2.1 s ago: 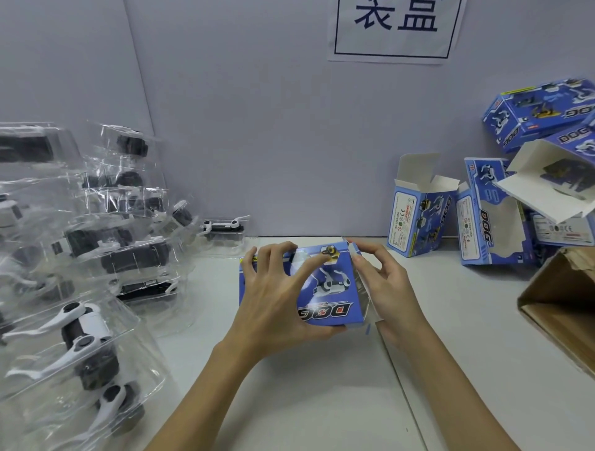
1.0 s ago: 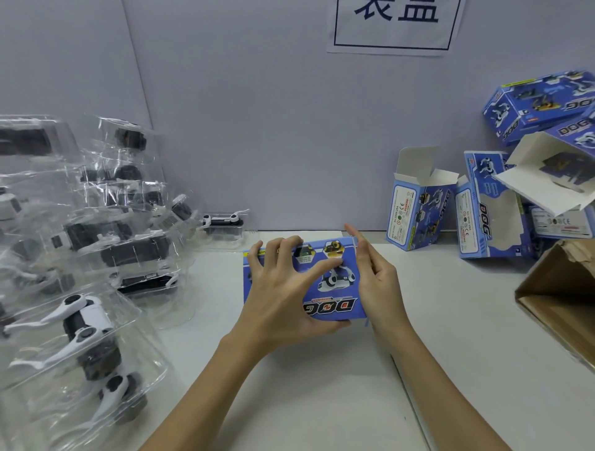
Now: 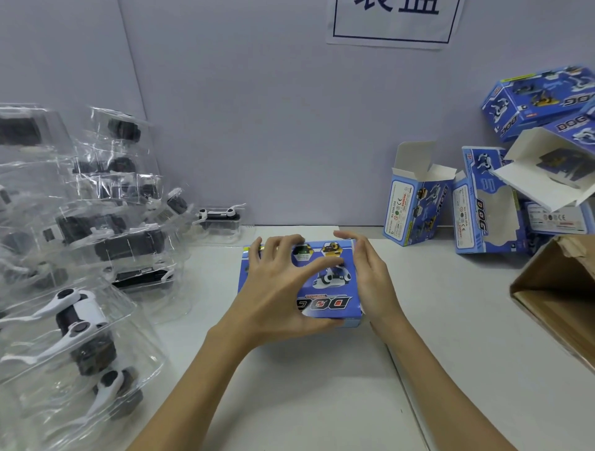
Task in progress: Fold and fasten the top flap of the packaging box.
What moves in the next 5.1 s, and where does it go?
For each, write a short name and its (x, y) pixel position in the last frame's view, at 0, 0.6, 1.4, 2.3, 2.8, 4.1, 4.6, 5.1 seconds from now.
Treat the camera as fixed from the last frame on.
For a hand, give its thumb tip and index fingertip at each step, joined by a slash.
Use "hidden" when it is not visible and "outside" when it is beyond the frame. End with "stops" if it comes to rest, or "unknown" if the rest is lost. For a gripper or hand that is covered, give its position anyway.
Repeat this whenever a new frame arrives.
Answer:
blue DOG toy box: (302, 283) (278, 277) (276, 277) (291, 282) (289, 281) (317, 243) (312, 242) (466, 147)
left hand: (344, 315)/(339, 261) (338, 286)/(329, 276) (340, 289)/(338, 261) (357, 301)/(336, 234) (328, 286)/(329, 231) (273, 235)/(281, 230) (268, 234)/(284, 240) (226, 233)/(260, 239)
right hand: (358, 240)/(337, 234) (326, 259)/(319, 244) (326, 273)/(320, 245) (352, 239)/(322, 247) (338, 243)/(326, 249) (384, 226)/(358, 227) (363, 233)/(353, 249) (468, 205)/(471, 200)

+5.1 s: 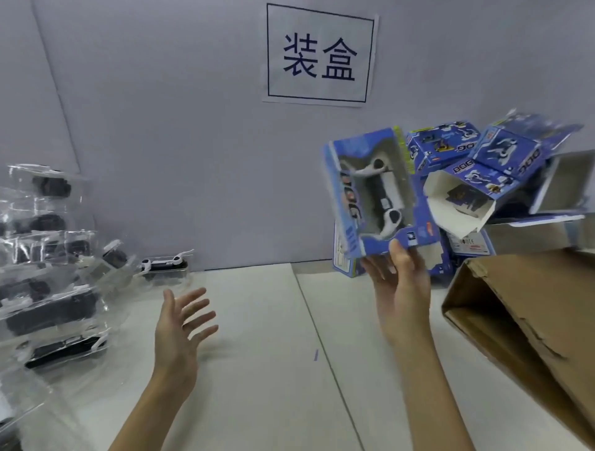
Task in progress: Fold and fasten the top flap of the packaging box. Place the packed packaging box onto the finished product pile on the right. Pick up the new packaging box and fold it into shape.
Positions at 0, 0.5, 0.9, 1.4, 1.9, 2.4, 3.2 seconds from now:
blue DOG toy box: (347, 260) (361, 237) (354, 237) (274, 296) (260, 316) (262, 333) (257, 330)
left hand: (168, 288)/(206, 289) (195, 291)/(230, 302) (205, 291)/(238, 304) (284, 326)/(237, 265) (257, 309)/(217, 255) (247, 294)/(240, 279) (228, 284)/(238, 276)
right hand: (388, 243)/(392, 237) (345, 254)/(365, 225) (348, 232)/(353, 222) (261, 271)/(265, 268) (277, 276)/(293, 243) (295, 265)/(288, 273) (287, 279)/(281, 268)

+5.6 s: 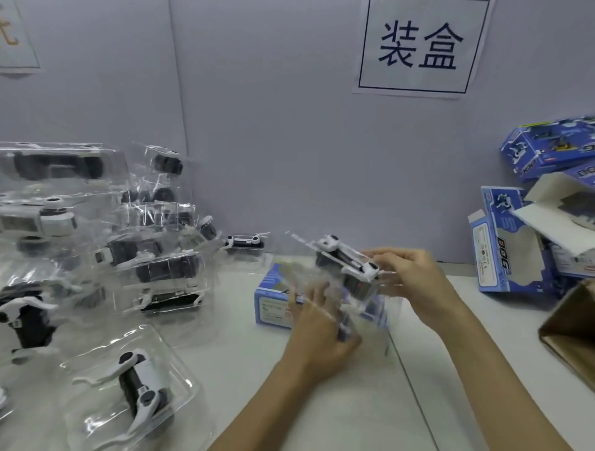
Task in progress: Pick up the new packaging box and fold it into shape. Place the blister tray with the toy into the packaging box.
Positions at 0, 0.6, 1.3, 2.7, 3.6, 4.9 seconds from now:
blue DOG toy box: (311, 302) (297, 269) (296, 273) (319, 284) (319, 280) (355, 276)
clear blister tray with robot dog: (346, 270) (400, 284) (382, 316) (366, 329) (356, 322) (351, 282)
left hand: (352, 331)/(342, 307) (296, 293)/(308, 264) (299, 273)/(306, 265) (307, 309)/(321, 285) (308, 318)/(315, 282) (321, 259)/(315, 248)
right hand: (376, 261)/(361, 257) (426, 283)/(414, 274) (404, 304)/(389, 298) (362, 310)/(375, 287) (336, 319)/(368, 299) (374, 261)/(385, 251)

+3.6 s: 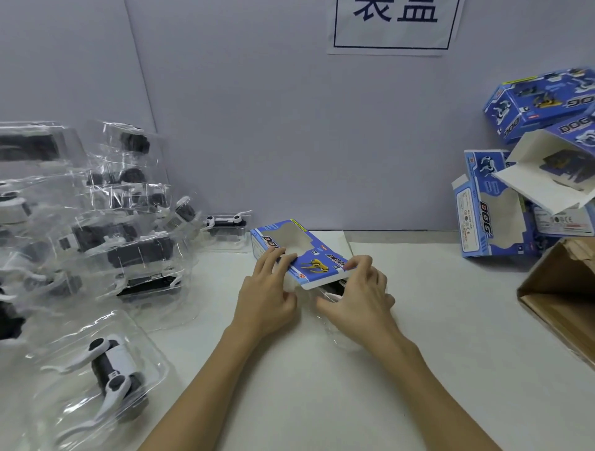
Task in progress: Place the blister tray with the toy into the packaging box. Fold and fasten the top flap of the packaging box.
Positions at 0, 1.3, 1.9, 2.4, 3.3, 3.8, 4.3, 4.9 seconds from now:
blue DOG toy box: (297, 255) (329, 247) (325, 276) (337, 283) (326, 278) (294, 261) (289, 265) (286, 269)
clear blister tray with robot dog: (333, 294) (321, 254) (319, 235) hidden hidden hidden hidden hidden
left hand: (288, 293)/(294, 256) (291, 232)/(285, 221) (311, 248)/(286, 217) (324, 234)/(331, 231) (305, 237)/(293, 216) (333, 295)/(297, 216) (340, 297)/(304, 223) (334, 295)/(307, 223)
right hand: (314, 292)/(346, 270) (348, 231)/(361, 220) (342, 236)/(352, 207) (363, 225)/(365, 221) (354, 236)/(362, 229) (344, 241)/(344, 223) (331, 255)/(333, 218) (316, 260)/(332, 217)

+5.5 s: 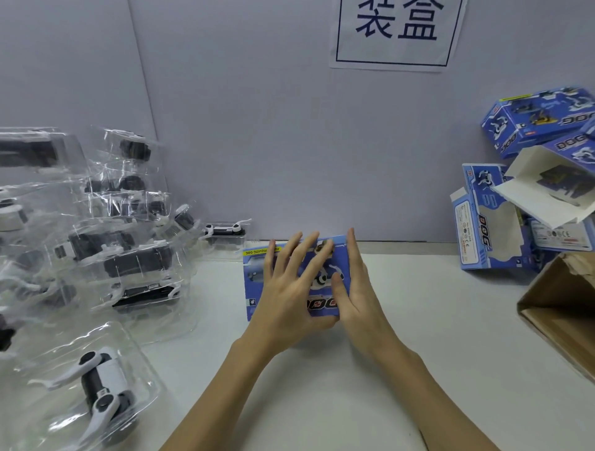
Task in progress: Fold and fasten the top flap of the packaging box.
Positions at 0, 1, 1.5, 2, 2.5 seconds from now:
blue DOG toy box: (297, 279) (326, 255) (312, 251) (312, 263) (309, 267)
clear blister tray with robot dog: hidden (326, 254) (314, 247) (313, 259) (307, 265)
left hand: (343, 304)/(326, 241) (301, 254)/(284, 229) (283, 249)/(279, 238) (259, 242)/(283, 250) (243, 241)/(278, 260)
right hand: (332, 271)/(347, 230) (377, 245)/(363, 264) (367, 254)/(351, 260) (355, 264)/(341, 260) (344, 280)/(356, 250)

